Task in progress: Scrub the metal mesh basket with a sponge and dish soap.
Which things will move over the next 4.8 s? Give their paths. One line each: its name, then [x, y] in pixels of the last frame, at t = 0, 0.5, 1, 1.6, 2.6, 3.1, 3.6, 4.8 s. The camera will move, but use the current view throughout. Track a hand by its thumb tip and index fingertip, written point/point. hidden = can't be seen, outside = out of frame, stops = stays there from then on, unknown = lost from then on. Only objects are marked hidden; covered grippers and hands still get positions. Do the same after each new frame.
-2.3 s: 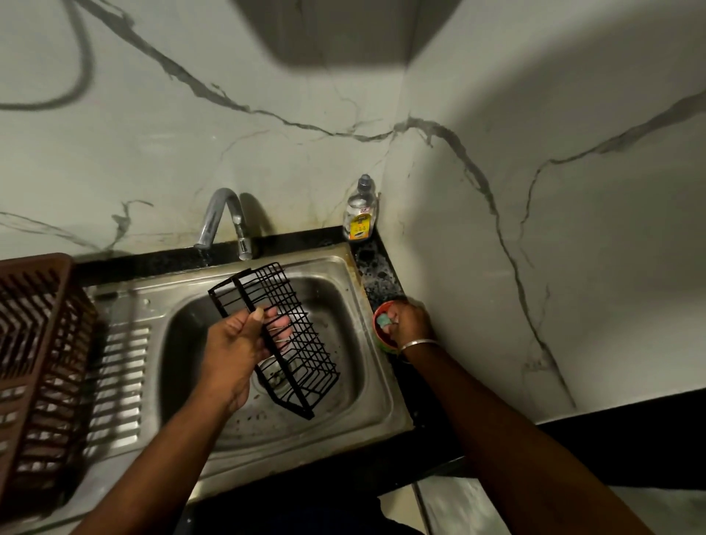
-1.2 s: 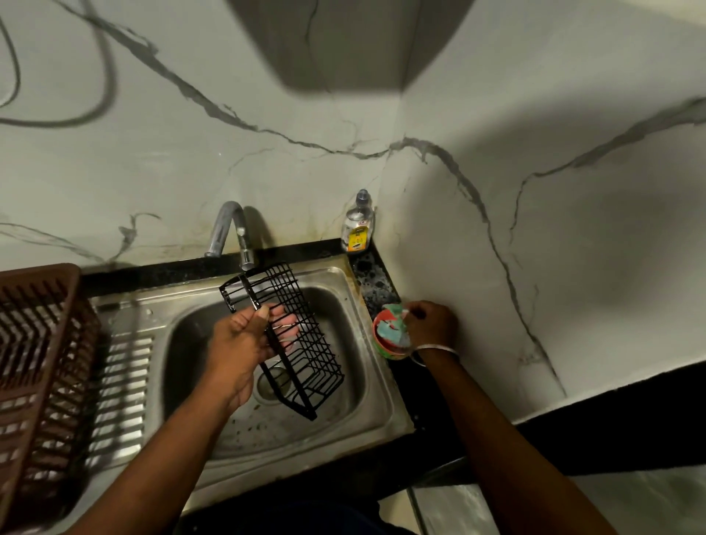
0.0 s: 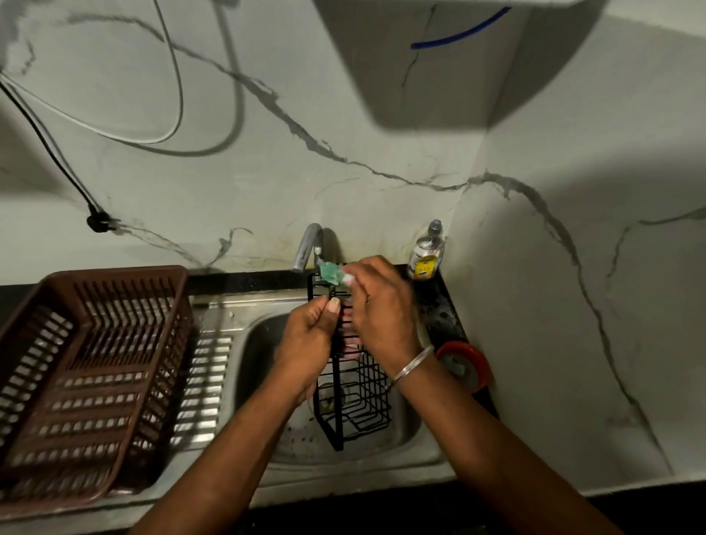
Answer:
black wire basket: [351, 362] [356, 343] [353, 335] [354, 346] [345, 331] [342, 333] [354, 340] [353, 340]
green sponge: [333, 272] [323, 280] [348, 281] [328, 259] [322, 306] [321, 335] [343, 299] [331, 287]
left hand: [333, 301]/[352, 311] [325, 284]/[351, 294] [315, 281]/[346, 290] [336, 294]/[354, 298] [318, 286]/[337, 283] [319, 283]/[339, 286] [332, 286]/[350, 289] [331, 263]/[345, 269]
right hand: [356, 281]/[344, 272] [348, 285]/[337, 279] [364, 287]/[351, 276] [350, 256]/[340, 250] [347, 308]/[328, 304] [356, 327]/[333, 324] [363, 308]/[348, 301] [342, 289]/[325, 283]

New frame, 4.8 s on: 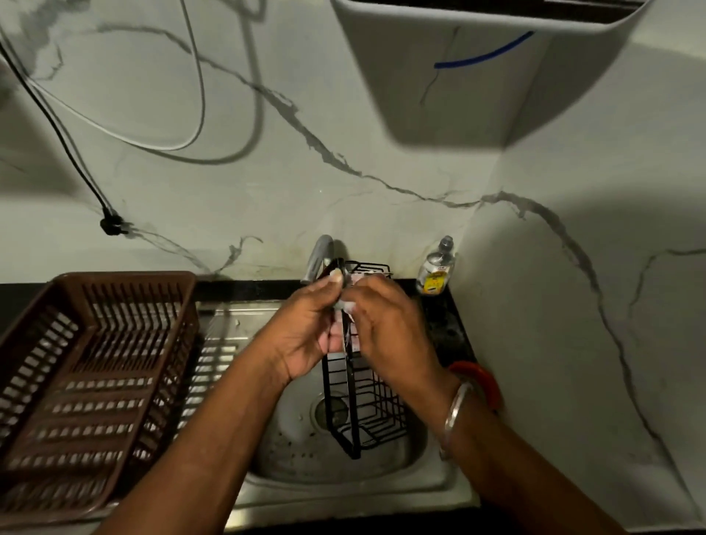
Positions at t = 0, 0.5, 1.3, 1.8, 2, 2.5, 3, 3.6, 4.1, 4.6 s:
black wire basket: [364, 359] [357, 320] [363, 324] [365, 306] [345, 307] [350, 306] [356, 304] [340, 302] [352, 313] [356, 317]
green sponge: [344, 303] [344, 309] [351, 304] [382, 273] [348, 282] [330, 275] [355, 271] [381, 291] [365, 267] [326, 289]
left hand: [345, 278]/[358, 285] [337, 261]/[351, 249] [346, 252]/[351, 247] [326, 290]/[341, 324] [272, 285]/[281, 333] [268, 270]/[270, 315] [270, 265]/[271, 309] [258, 261]/[254, 310] [273, 271]/[269, 315] [261, 256]/[277, 311]
right hand: [355, 306]/[338, 299] [373, 311]/[351, 300] [379, 319]/[361, 301] [386, 281]/[385, 269] [358, 296]/[351, 284] [356, 273]/[344, 263] [377, 283]/[360, 267] [404, 301]/[389, 290] [387, 270]/[374, 259] [347, 296]/[331, 281]

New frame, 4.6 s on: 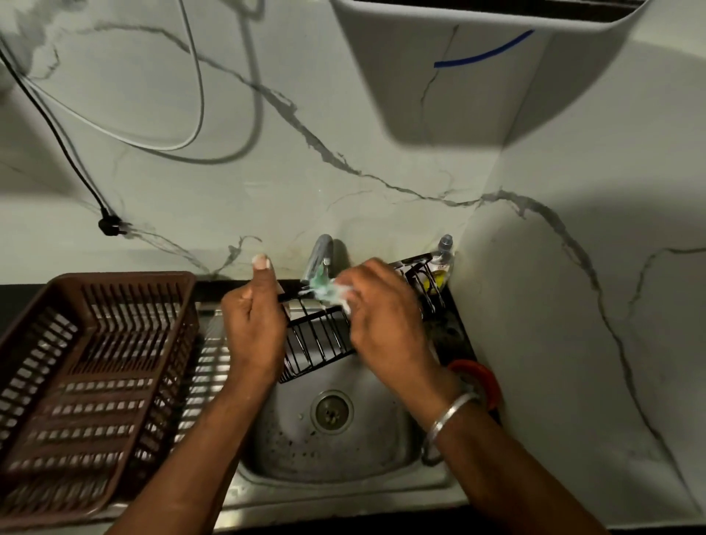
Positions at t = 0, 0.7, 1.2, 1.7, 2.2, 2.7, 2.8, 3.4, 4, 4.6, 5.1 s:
black wire basket: [357, 317] [349, 305] [353, 299] [356, 338] [349, 373] [342, 354] [356, 334] [339, 328] [339, 324] [329, 318] [332, 318]
green sponge: [328, 289] [305, 310] [332, 323] [329, 288] [344, 306] [373, 289] [399, 279] [377, 273] [378, 280] [381, 306] [334, 308]
left hand: [262, 256]/[279, 311] [231, 251]/[277, 292] [251, 243]/[267, 299] [260, 241]/[323, 292] [308, 239]/[362, 282] [355, 272]/[359, 295] [340, 302]/[343, 330] [293, 282]/[286, 322] [291, 276]/[286, 314] [277, 268]/[273, 305] [289, 270]/[285, 309]
right hand: [348, 295]/[332, 280] [340, 312]/[316, 303] [362, 325]/[339, 317] [342, 303]/[327, 293] [339, 308]/[331, 305] [390, 299]/[385, 285] [416, 286]/[407, 279] [390, 276]/[380, 269] [390, 287]/[376, 278] [396, 314]/[384, 304] [356, 316]/[337, 308]

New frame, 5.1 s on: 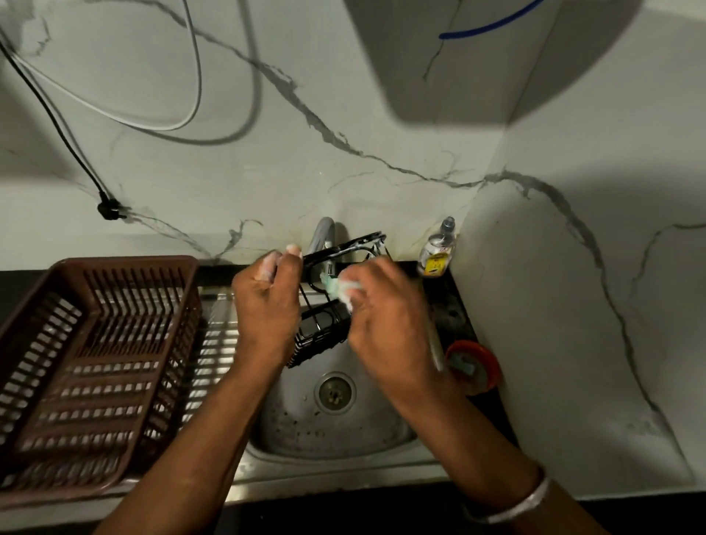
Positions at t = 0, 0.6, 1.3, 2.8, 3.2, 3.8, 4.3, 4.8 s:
black wire basket: [336, 298] [341, 332] [337, 328] [346, 329] [338, 325] [340, 325] [336, 313] [339, 320]
green sponge: [339, 288] [331, 267] [319, 277] [415, 264] [401, 253] [395, 265] [385, 272] [391, 249]
left hand: [292, 251]/[289, 289] [267, 253]/[329, 281] [256, 250]/[313, 281] [303, 300]/[286, 333] [312, 287]/[286, 321] [325, 280]/[294, 307] [323, 272]/[293, 301] [332, 272]/[300, 301]
right hand: [360, 295]/[341, 287] [340, 272]/[328, 263] [336, 291]/[318, 282] [424, 262]/[417, 257] [404, 255]/[391, 247] [399, 269]/[397, 259] [403, 276]/[402, 277] [416, 255]/[406, 247]

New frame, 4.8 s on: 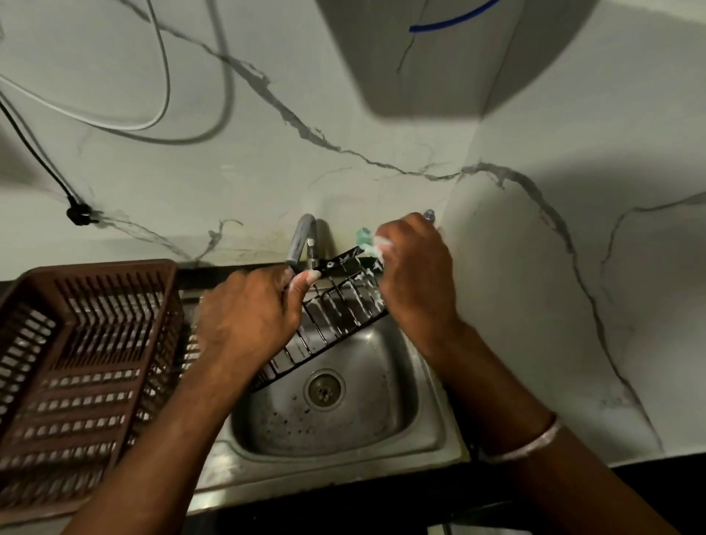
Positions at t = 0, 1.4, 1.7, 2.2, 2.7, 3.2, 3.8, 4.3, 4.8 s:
black wire basket: [322, 315] [324, 305] [333, 312] [325, 324] [346, 310] [346, 305] [342, 289] [341, 286] [348, 300]
green sponge: [371, 243] [336, 307] [344, 283] [327, 276] [353, 260] [332, 247] [346, 287] [341, 292] [318, 289]
left hand: [313, 267]/[281, 298] [309, 255]/[283, 286] [320, 261]/[296, 289] [298, 276]/[294, 288] [289, 267]/[284, 301] [290, 253]/[284, 289] [273, 245]/[263, 281] [271, 244]/[263, 279] [292, 240]/[291, 285]
right hand: [395, 247]/[386, 240] [367, 312]/[352, 305] [357, 291]/[341, 276] [347, 276]/[332, 263] [366, 261]/[351, 253] [350, 249]/[337, 239] [373, 283]/[357, 281] [360, 293]/[342, 289] [336, 288]/[318, 283]

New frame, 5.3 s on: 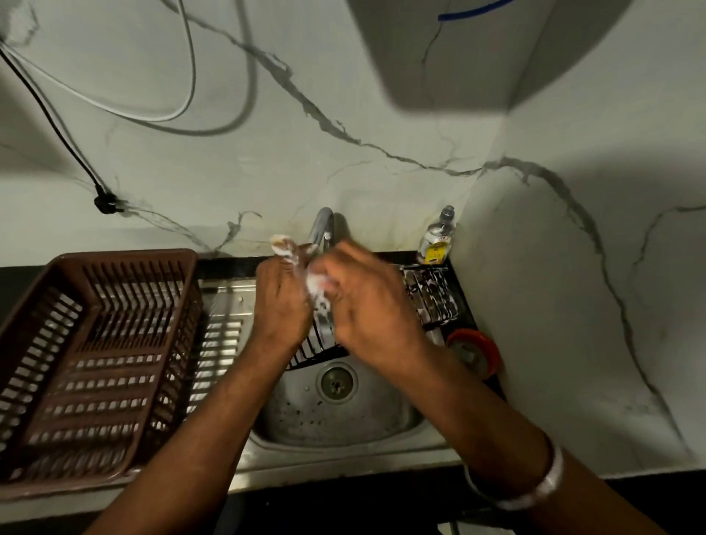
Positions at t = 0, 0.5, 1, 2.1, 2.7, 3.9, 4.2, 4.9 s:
black wire basket: [368, 312] [363, 297] [354, 296] [354, 318] [350, 316] [348, 310] [345, 315] [347, 325]
green sponge: [318, 287] [336, 317] [371, 285] [379, 251] [375, 252] [360, 288] [353, 294] [359, 291]
left hand: [287, 238]/[323, 259] [291, 217]/[293, 271] [293, 201]/[298, 259] [341, 264]/[318, 302] [332, 256]/[309, 297] [339, 244]/[319, 285] [338, 251]/[334, 287] [331, 255]/[342, 276]
right hand: [348, 277]/[327, 272] [371, 306]/[345, 302] [395, 284]/[381, 280] [400, 250]/[389, 242] [399, 258]/[388, 252] [380, 292]/[365, 291] [374, 296]/[354, 290] [386, 291]/[374, 291]

